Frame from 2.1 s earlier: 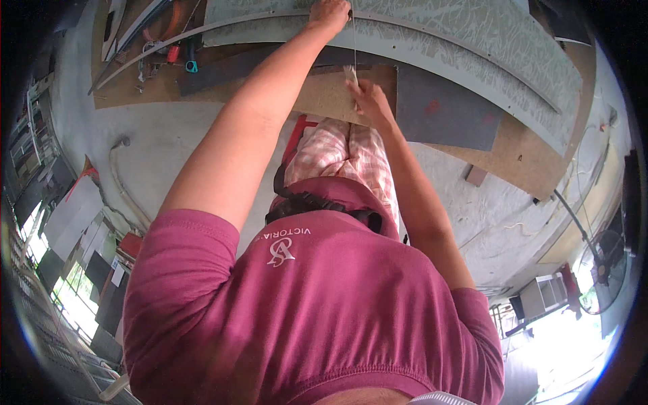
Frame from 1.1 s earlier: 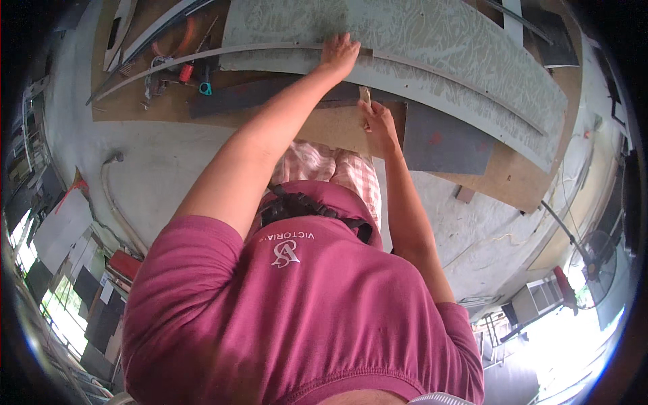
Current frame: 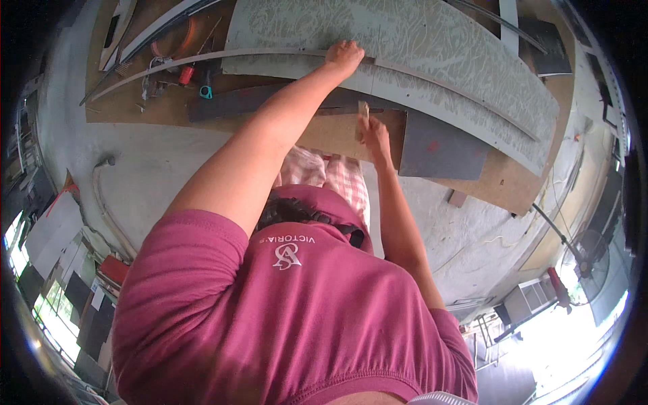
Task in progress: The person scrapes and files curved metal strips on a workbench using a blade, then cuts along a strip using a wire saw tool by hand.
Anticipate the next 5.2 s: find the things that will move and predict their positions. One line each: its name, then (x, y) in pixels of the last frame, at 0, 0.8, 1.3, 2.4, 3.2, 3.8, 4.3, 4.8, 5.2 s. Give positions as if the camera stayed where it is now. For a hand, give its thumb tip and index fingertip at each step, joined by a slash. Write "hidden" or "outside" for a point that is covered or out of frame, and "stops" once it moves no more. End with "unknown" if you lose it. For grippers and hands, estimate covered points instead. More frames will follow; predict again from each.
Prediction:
thin-bladed hand saw with pale handle: (368, 98) (371, 95) (368, 98) (366, 90) (367, 95) (365, 113) (369, 96) (368, 106) (367, 111)
left hand: (354, 57)/(353, 55) (353, 56)/(351, 52) (351, 54)/(350, 52) (354, 58)/(351, 53) (351, 53)/(354, 52) (359, 48)/(351, 43) (350, 55)/(353, 54) stops

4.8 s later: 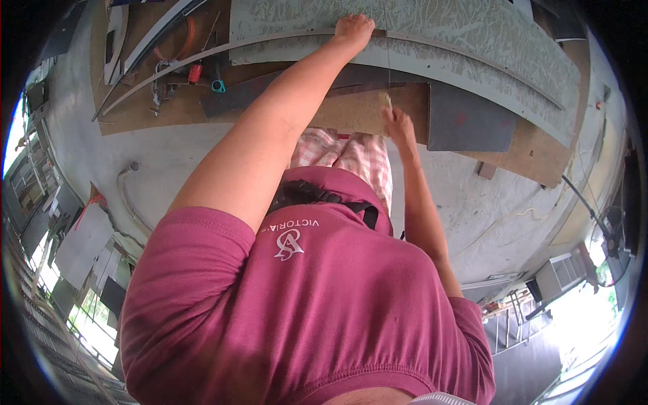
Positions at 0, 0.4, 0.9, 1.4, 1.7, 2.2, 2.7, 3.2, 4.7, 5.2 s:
thin-bladed hand saw with pale handle: (389, 81) (388, 86) (391, 89) (384, 79) (382, 73) (382, 86) (383, 68) (384, 82) (383, 84) (381, 89)
right hand: (383, 112)/(387, 120) (383, 111)/(388, 118) (383, 113)/(386, 121) (379, 104)/(383, 111) (378, 100)/(380, 107) (378, 104)/(381, 112) (380, 102)/(382, 109) (378, 110)/(381, 115) (377, 109)/(380, 117) (373, 112)/(376, 121)

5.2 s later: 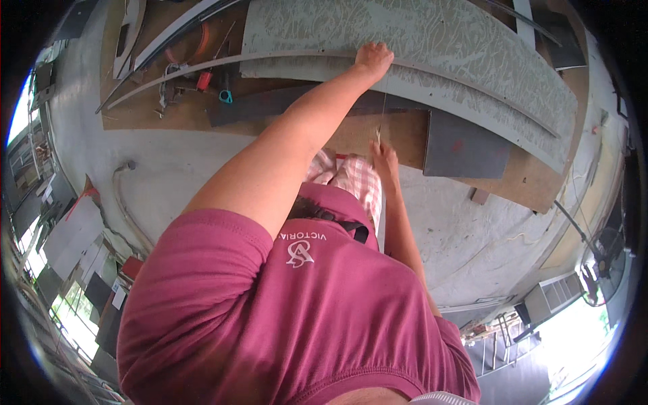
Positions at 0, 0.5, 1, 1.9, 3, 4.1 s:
thin-bladed hand saw with pale handle: (383, 113) (385, 98) (383, 112) (386, 101) (390, 103) (395, 107)
right hand: (374, 136)/(376, 144) (377, 132)/(378, 138) (377, 133)/(379, 142) (379, 128)/(378, 138) (380, 129)/(382, 140) (388, 126)/(392, 133)

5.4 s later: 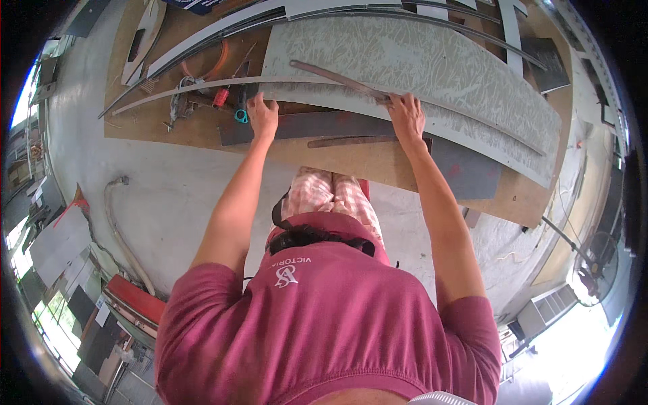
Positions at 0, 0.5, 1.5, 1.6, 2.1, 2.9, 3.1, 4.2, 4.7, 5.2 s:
thin-bladed hand saw with pale handle: (349, 83) (337, 80) (239, 83) (240, 83) (244, 122) (210, 123) (207, 124) (205, 124) (209, 117) (209, 124)
left hand: (274, 101)/(262, 92) (264, 138)/(261, 137) (199, 108)/(197, 106) (191, 92)/(184, 84) (204, 88)/(201, 83) stops
right hand: (390, 108)/(392, 98) (381, 96)/(378, 82) (277, 84)/(270, 74) (277, 85)/(272, 74) (244, 138)/(250, 132) (211, 150)/(218, 151) (206, 148)/(212, 152) stops

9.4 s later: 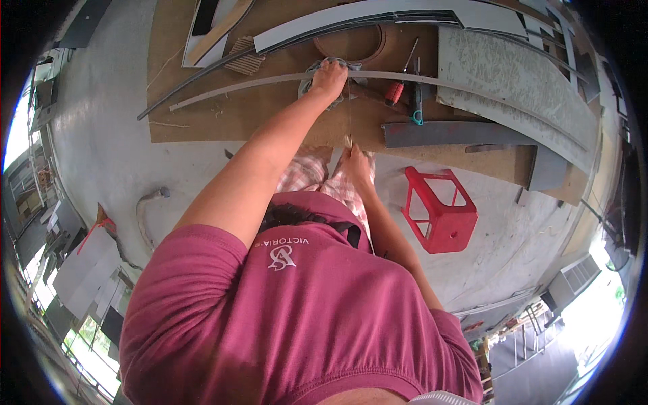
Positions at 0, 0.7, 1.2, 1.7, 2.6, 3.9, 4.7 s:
thin-bladed hand saw with pale handle: (349, 114) (349, 118) (350, 109) (347, 124) (349, 103) (349, 117) (349, 100)

